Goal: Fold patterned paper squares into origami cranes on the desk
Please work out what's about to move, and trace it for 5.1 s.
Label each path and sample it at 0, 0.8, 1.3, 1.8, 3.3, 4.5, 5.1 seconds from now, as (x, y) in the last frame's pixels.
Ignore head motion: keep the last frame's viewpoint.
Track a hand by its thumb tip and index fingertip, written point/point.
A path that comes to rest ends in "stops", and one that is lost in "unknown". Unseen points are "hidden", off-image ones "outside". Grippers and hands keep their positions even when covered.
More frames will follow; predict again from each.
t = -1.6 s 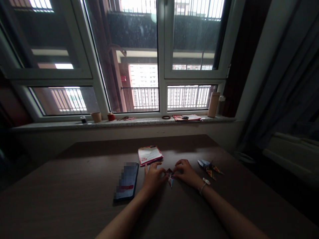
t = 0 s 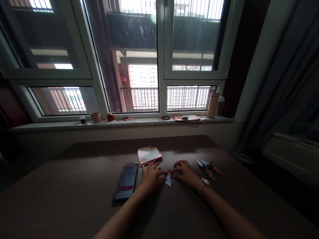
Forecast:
left hand: (165, 179)/(168, 173) (167, 183)/(167, 174) (168, 180)/(168, 175) (167, 178)/(168, 175) (165, 174)/(166, 176) stops
right hand: (172, 177)/(170, 172) (175, 177)/(172, 177) (174, 183)/(174, 179) (174, 180)/(175, 180) (173, 173)/(172, 173) (171, 172)/(170, 170) (172, 175)/(170, 171)

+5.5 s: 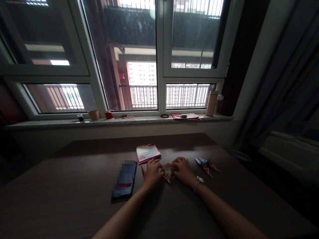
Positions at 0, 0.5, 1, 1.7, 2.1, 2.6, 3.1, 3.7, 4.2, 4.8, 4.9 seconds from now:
left hand: (163, 171)/(164, 170) (163, 171)/(165, 169) (162, 171)/(164, 170) (163, 172)/(164, 169) (167, 178)/(164, 168) stops
right hand: (172, 170)/(170, 169) (172, 172)/(169, 168) (172, 177)/(170, 169) (169, 177)/(170, 170) (169, 176)/(170, 169) (171, 171)/(172, 170) (171, 171)/(172, 171) (173, 171)/(172, 171) (172, 171)/(171, 170) (172, 168)/(171, 167) (171, 168)/(171, 167)

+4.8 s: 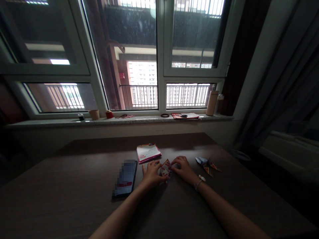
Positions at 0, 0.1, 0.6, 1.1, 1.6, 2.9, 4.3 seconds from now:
left hand: (168, 178)/(164, 167) (169, 178)/(164, 167) (168, 178)/(164, 168) (169, 179)/(165, 169) (170, 179)/(166, 169) (171, 179)/(167, 168) (164, 162)/(165, 162)
right hand: (172, 167)/(171, 166) (171, 167)/(171, 166) (171, 165)/(170, 164) (171, 163)/(170, 161) (171, 162)/(170, 161) (172, 161)/(171, 160) (170, 168)/(169, 168)

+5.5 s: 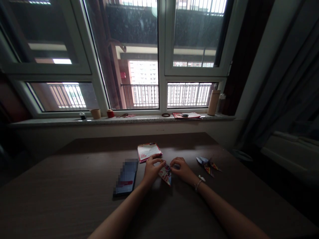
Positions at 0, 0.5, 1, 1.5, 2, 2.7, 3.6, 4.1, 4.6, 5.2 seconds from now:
left hand: (165, 162)/(165, 161) (164, 160)/(164, 161) (165, 160)/(164, 161) (165, 161)/(165, 160) (162, 166)/(163, 164) (163, 171)/(164, 169) (166, 172)/(165, 167) (165, 172)/(165, 167) (164, 172)/(163, 165) (164, 172)/(163, 165)
right hand: (171, 168)/(170, 169) (171, 167)/(171, 168) (171, 167)/(171, 168) (173, 169)/(173, 170) (175, 167)/(175, 168) (174, 168)/(173, 168) (172, 170)/(171, 170) (167, 175)/(170, 169) (167, 175)/(170, 169) (166, 180)/(169, 168)

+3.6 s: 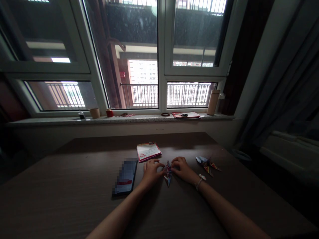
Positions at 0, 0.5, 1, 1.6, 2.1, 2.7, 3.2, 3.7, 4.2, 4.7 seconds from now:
left hand: (165, 171)/(165, 167) (164, 171)/(164, 166) (163, 171)/(163, 165) (163, 171)/(162, 164) (163, 171)/(162, 164) (162, 171)/(162, 163) (164, 174)/(163, 164) (163, 172)/(163, 163) stops
right hand: (171, 170)/(171, 170) (166, 175)/(169, 169) (166, 175)/(169, 168) (166, 180)/(169, 167) (164, 176)/(168, 167) (166, 186)/(168, 167) (166, 180)/(168, 166) stops

